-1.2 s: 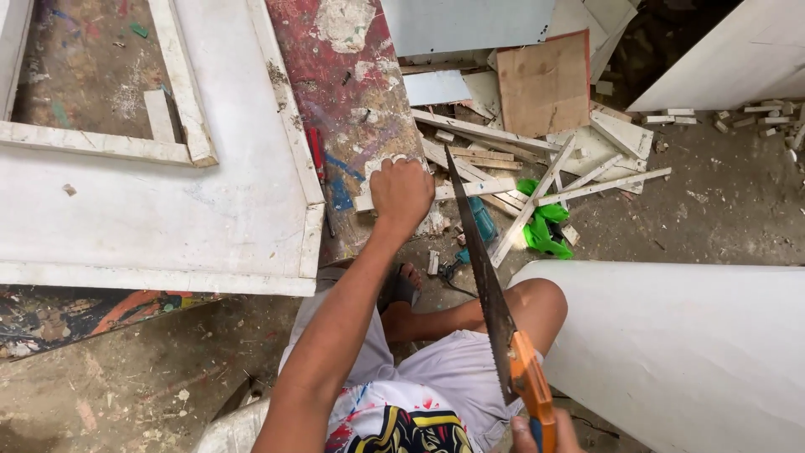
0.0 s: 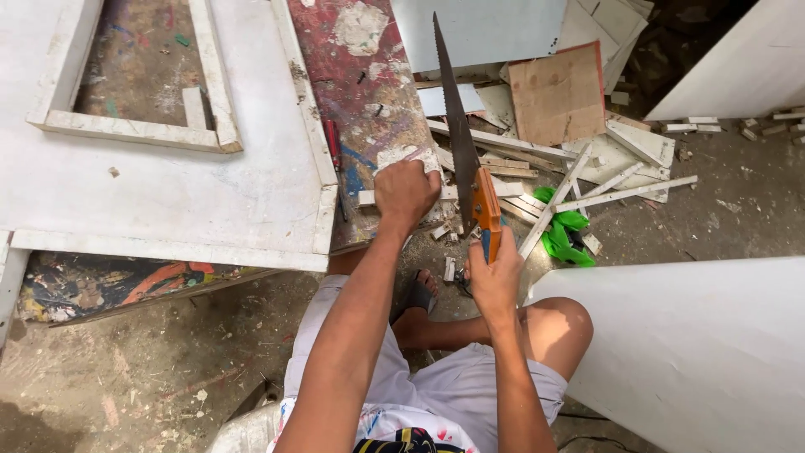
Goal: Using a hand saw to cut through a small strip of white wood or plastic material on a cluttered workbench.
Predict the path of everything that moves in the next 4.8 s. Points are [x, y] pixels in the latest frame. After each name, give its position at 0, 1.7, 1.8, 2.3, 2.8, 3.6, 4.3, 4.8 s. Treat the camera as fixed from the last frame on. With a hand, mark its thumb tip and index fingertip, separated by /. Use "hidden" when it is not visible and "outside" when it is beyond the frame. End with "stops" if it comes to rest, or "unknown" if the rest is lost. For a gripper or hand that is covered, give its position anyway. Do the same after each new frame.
hand saw with orange handle: [467, 164] hidden hidden hidden [486, 193] [520, 290] [518, 300] [476, 168]

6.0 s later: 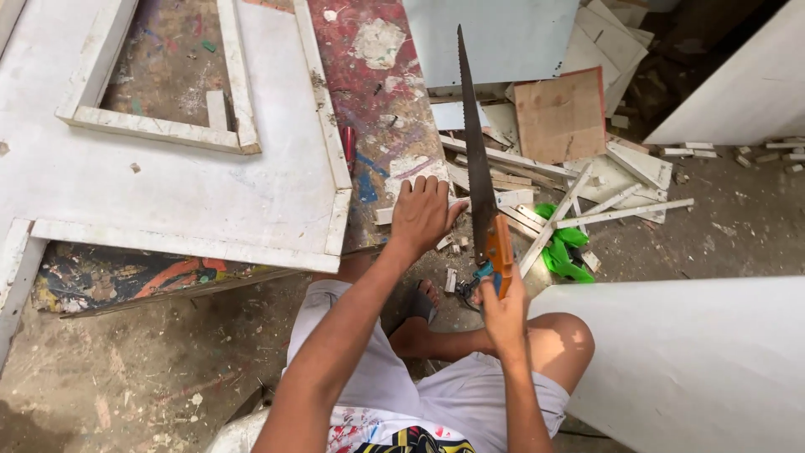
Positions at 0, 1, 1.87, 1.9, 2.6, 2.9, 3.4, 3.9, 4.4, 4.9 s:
hand saw with orange handle: [483, 189] [484, 208] [489, 203] [487, 203] [496, 313] [483, 195] [489, 277] [479, 165] [488, 163] [491, 177]
left hand: [461, 204]/[438, 196] [436, 176]/[433, 193] [437, 171]/[438, 195] [437, 172]/[438, 195] [440, 170]/[439, 195] [445, 176]/[442, 195] [443, 181]/[440, 191] [446, 177]/[437, 187] [462, 197]/[445, 192] [458, 204]/[443, 188]
right hand: [487, 277]/[486, 270] [496, 300]/[494, 296] [502, 303]/[506, 303] [502, 303]/[504, 300] [505, 416]/[510, 398] [492, 280]/[491, 275] [495, 364]/[498, 366] [488, 242]/[484, 240] [502, 217]/[507, 219] [508, 247]/[521, 209]

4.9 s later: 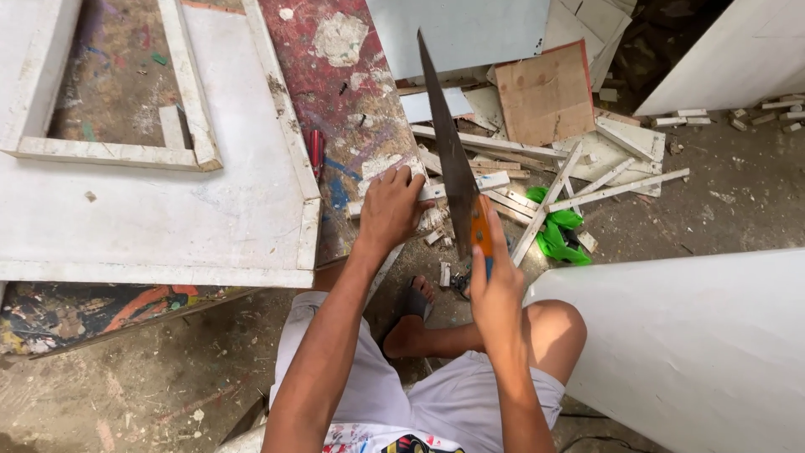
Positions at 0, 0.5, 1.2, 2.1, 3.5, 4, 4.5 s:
hand saw with orange handle: [459, 176] [474, 255] [506, 304] [493, 304] [437, 159] [469, 223] [527, 308]
small white wooden strip: [429, 193] [429, 195] [427, 191] [429, 193] [426, 186] [426, 165] [426, 178]
left hand: [434, 203]/[417, 188] [438, 206]/[418, 193] [438, 199]/[413, 193] [435, 203]/[420, 189] [435, 196]/[415, 190] [425, 179]/[415, 174] [425, 185]/[412, 181]
right hand: [482, 250]/[493, 208] [509, 321]/[506, 284] [540, 395]/[555, 349] [476, 244]/[483, 200] [467, 225]/[470, 177] [504, 323]/[501, 254] [590, 398]/[587, 329]

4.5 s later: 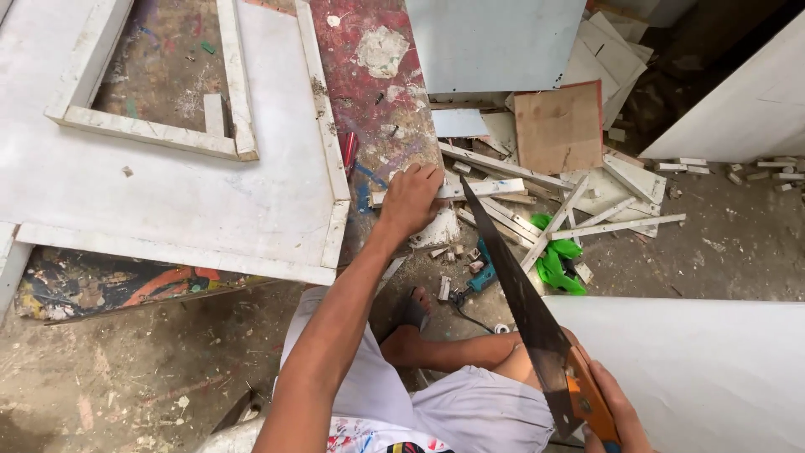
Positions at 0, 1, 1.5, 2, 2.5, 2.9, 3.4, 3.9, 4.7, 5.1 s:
hand saw with orange handle: [538, 327] [512, 307] [484, 189] [478, 200] stops
small white wooden strip: [449, 191] [454, 208] stops
left hand: [447, 198]/[435, 192] [452, 217]/[443, 204] [452, 218]/[442, 204] [445, 206]/[435, 202] [449, 204]/[444, 196] [447, 207]/[436, 196] stops
right hand: [593, 420]/[596, 354] [524, 332]/[544, 276] [491, 260]/[504, 208] [478, 271]/[498, 236] [468, 277]/[492, 246] [466, 281]/[491, 256] [465, 282]/[494, 261] stops

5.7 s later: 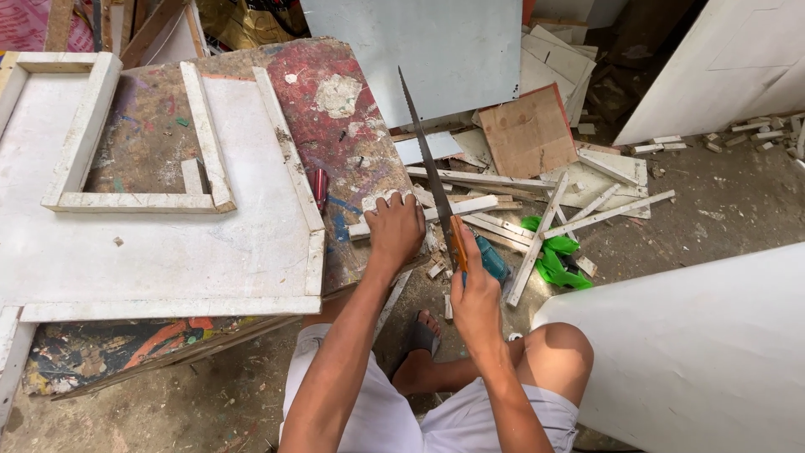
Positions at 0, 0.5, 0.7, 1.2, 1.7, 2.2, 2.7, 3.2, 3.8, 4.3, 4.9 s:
left hand: [419, 211]/[410, 211] [411, 205]/[402, 200] [411, 204]/[399, 196] [414, 205]/[404, 201] [414, 205]/[405, 201] [413, 203]/[402, 208] stops
right hand: [463, 274]/[469, 228] [471, 272]/[482, 224] [469, 268]/[479, 221] [477, 271]/[491, 224] [474, 271]/[490, 224] [470, 273]/[484, 228] [465, 273]/[474, 226] [466, 273]/[479, 226] stops

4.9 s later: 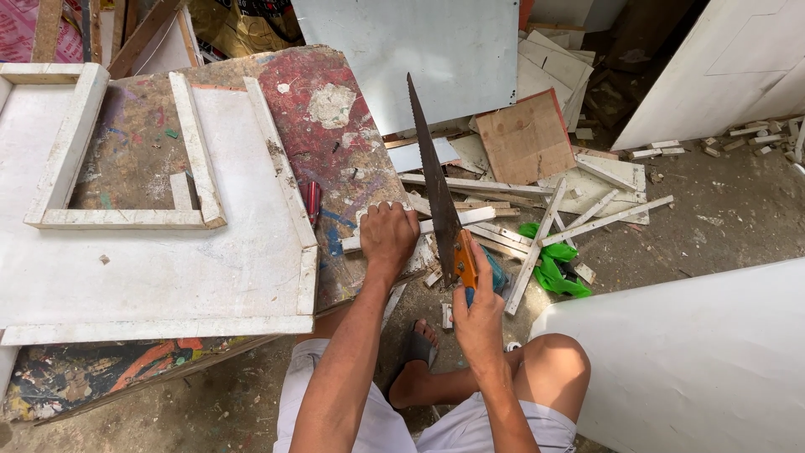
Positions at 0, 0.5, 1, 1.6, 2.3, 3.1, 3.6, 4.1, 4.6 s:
hand saw with orange handle: [444, 213] [444, 212] [438, 207] [498, 336] [470, 288] [476, 249] [454, 243] [442, 225] [431, 207]
small white wooden strip: [423, 226] [422, 226] [423, 225] [423, 224] [423, 222] [419, 211] stops
left hand: [408, 214]/[399, 220] [408, 215]/[399, 220] [408, 214]/[398, 217] [408, 205]/[401, 219] [410, 203]/[400, 215] [402, 191]/[397, 208] [393, 187]/[393, 208] [396, 187]/[396, 206] [399, 192]/[397, 207]
right hand: [463, 288]/[477, 240] [463, 288]/[476, 240] [461, 277]/[463, 222] [530, 443]/[532, 403] [508, 377]/[513, 327] [516, 337]/[524, 283] [493, 320]/[491, 272] unknown

